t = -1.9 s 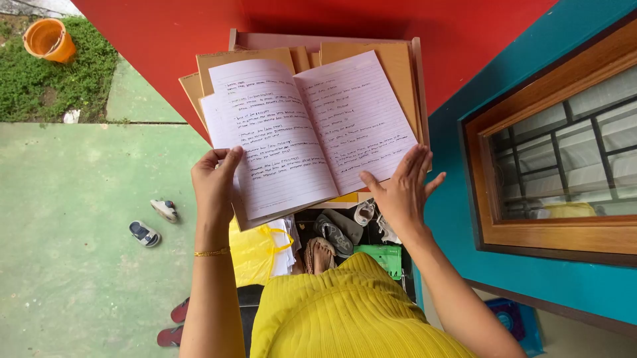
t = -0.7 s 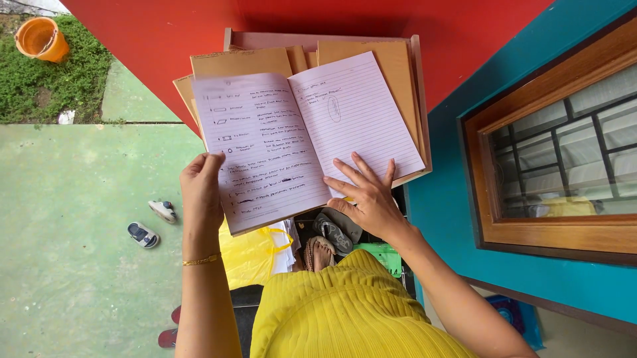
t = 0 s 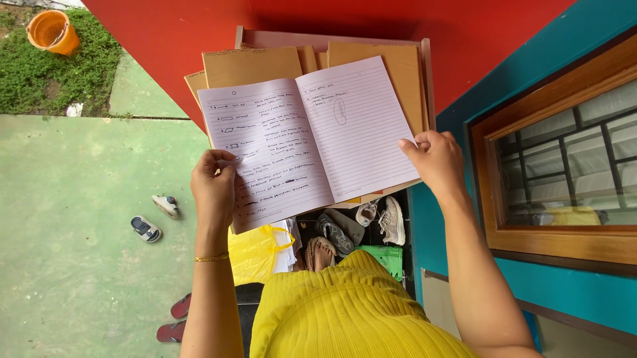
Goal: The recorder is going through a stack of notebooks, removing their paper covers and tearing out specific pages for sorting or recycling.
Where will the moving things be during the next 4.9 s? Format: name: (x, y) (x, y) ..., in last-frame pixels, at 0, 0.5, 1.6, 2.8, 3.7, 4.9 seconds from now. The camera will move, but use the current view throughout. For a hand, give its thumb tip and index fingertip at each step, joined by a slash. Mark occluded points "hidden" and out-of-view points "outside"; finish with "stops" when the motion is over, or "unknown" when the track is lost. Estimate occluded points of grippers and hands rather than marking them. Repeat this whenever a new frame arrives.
brown paper-covered notebook: (313, 143) (307, 146) (276, 141) (301, 145) (250, 158) (246, 110)
brown paper-covered notebook: (401, 78) (401, 78) (401, 78) (401, 78) (401, 78) (465, 80)
left hand: (229, 168)/(231, 159) (224, 171)/(229, 166) (184, 150)/(219, 152) (183, 150)/(222, 152) (188, 151)/(218, 176) (340, 117)/(341, 95)
right hand: (399, 144)/(419, 142) (386, 139)/(405, 135) (315, 118)/(305, 125) (345, 100)/(335, 122) (280, 198)/(269, 186) (464, 77)/(461, 83)

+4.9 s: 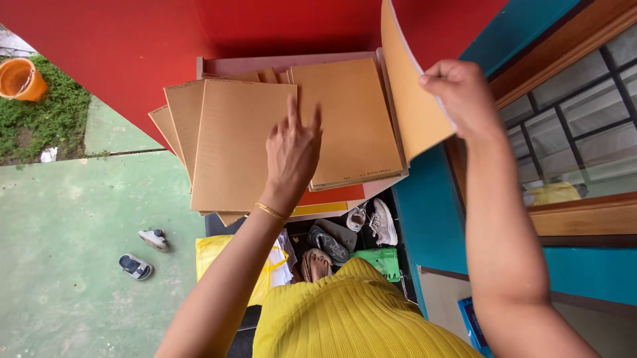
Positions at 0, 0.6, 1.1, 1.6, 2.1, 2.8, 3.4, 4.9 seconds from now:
brown paper-covered notebook: (413, 85) (289, 62) (306, 139) (288, 139) (294, 139) (293, 140) (290, 142) (279, 137)
left hand: (310, 128)/(308, 107) (269, 85)/(270, 96) (266, 137)/(270, 139) (242, 147)/(245, 153) (241, 148)/(253, 153) (240, 150)/(251, 151) (239, 153)/(248, 156) (219, 147)/(217, 143)
right hand: (421, 79)/(419, 84) (345, 52)/(364, 11) (353, 121)/(344, 126) (318, 137)/(314, 136) (344, 112)/(320, 118) (344, 117)/(333, 120) (336, 127)/(325, 135) (326, 132)/(318, 131)

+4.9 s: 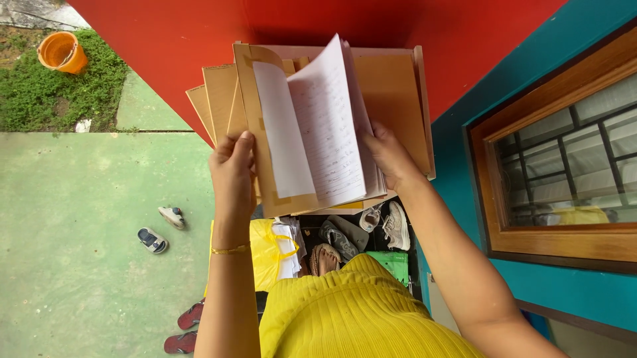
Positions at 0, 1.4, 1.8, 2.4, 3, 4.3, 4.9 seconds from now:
brown paper-covered notebook: (307, 129) (266, 157) (266, 157) (250, 138) (260, 120) stops
brown paper-covered notebook: (390, 99) (390, 99) (390, 99) (390, 99) (371, 106) (329, 135) (303, 131)
left hand: (249, 134)/(248, 130) (184, 165)/(180, 171) (177, 153)/(174, 175) (197, 111)/(188, 109) (331, 149)/(304, 128) (289, 117)/(299, 122) (243, 124)/(258, 121)
right hand: (356, 128)/(346, 126) (354, 116)/(346, 114) (358, 103)/(349, 98) (322, 121)/(324, 99) (388, 122)/(420, 105) (368, 129)/(357, 135) (357, 138)/(352, 131)

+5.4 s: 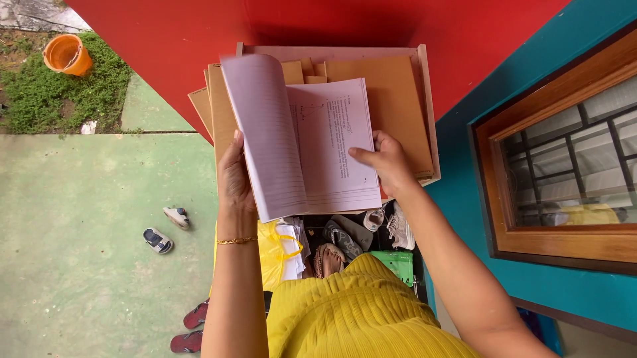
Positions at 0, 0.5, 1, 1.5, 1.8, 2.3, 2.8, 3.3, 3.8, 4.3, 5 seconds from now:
brown paper-covered notebook: (301, 141) (277, 160) (271, 159) (299, 148) (278, 133) (236, 83) stops
brown paper-covered notebook: (393, 104) (393, 104) (393, 104) (393, 104) (393, 104) (393, 104) (395, 100) (389, 51) (297, 138) (305, 149) (302, 145)
left hand: (236, 131)/(254, 125) (179, 170)/(193, 174) (230, 143)/(246, 134) (230, 136)/(257, 126) (249, 126)/(250, 118) (303, 171)/(277, 135) (306, 166)/(299, 123) (316, 79)/(320, 64) (276, 89)/(286, 98) (234, 111)/(257, 113) (225, 113)/(251, 109)
right hand: (354, 147)/(354, 138) (369, 128)/(376, 115) (365, 127)/(375, 121) (371, 130)/(368, 123) (327, 123)/(324, 119) (402, 131)/(425, 120) (397, 97)/(414, 86) (483, 13)/(391, 47) (351, 107)/(328, 121) (365, 129)/(378, 109) (377, 115)/(347, 120)

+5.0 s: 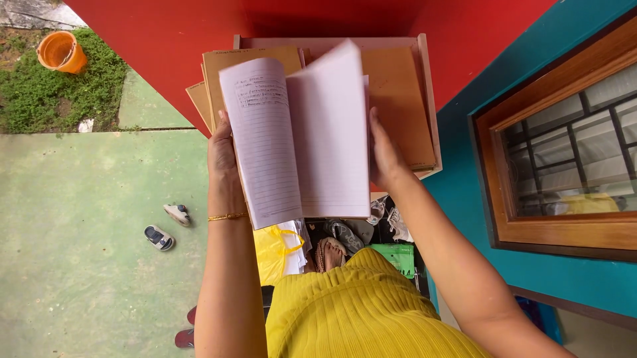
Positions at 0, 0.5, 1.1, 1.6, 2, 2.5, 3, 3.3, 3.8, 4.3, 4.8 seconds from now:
brown paper-covered notebook: (297, 139) (296, 140) (291, 139) (281, 147) (295, 152) (297, 154) (335, 141) (312, 127) (262, 108) stops
brown paper-covered notebook: (398, 104) (398, 104) (398, 104) (398, 104) (398, 104) (398, 104) (398, 104) (398, 104) (398, 104) (384, 107) (428, 80)
left hand: (219, 108)/(245, 103) (224, 112)/(242, 106) (210, 116)/(245, 110) (200, 117)/(230, 115) (190, 142)/(202, 156) (172, 132)/(177, 133) (321, 143)/(284, 129) (260, 124)/(248, 100) (299, 133)/(284, 114) (315, 147)/(285, 121) (334, 131)/(352, 105)
right hand: (374, 108)/(343, 114) (355, 132)/(364, 114) (371, 114)/(348, 115) (360, 131)/(353, 128) (375, 103)/(379, 87) (340, 137)/(343, 133) (397, 106)/(384, 133) (355, 115)/(350, 119) (399, 130)/(423, 115) (397, 125)/(426, 100) (429, 47)/(423, 33)

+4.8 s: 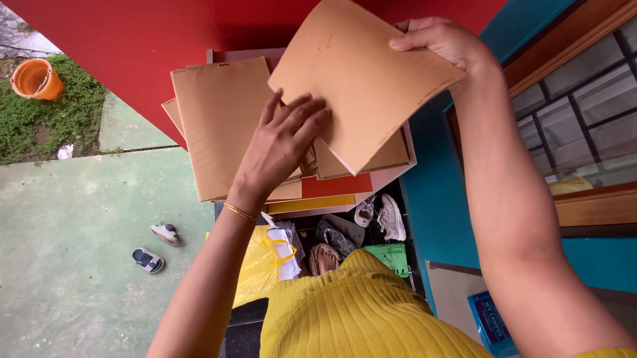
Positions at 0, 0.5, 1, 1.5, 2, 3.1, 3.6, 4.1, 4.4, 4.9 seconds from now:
brown paper-covered notebook: (360, 82) (295, 130) (344, 118) (348, 125) (334, 128) (346, 134) (355, 136) (302, 100) (231, 127) (227, 123)
brown paper-covered notebook: (383, 157) (383, 157) (383, 157) (383, 157) (383, 157) (383, 157) (383, 157) (383, 157) (383, 157) (349, 104)
left hand: (310, 135)/(325, 109) (285, 70)/(286, 81) (285, 108)/(288, 116) (277, 112)/(279, 123) (266, 114)/(275, 116) (285, 115)/(295, 115) (342, 156)/(314, 139) (267, 123)/(262, 122) (198, 142)/(172, 125) (270, 144)/(280, 115)
right hand: (395, 49)/(389, 35) (362, 56)/(298, 90) (392, 70)/(381, 47) (394, 109)/(383, 112) (405, 103)/(394, 101) (414, 110)/(400, 128) (410, 108)/(396, 129) (401, 107)/(389, 127) (380, 132)/(398, 125) (375, 118)/(390, 106)

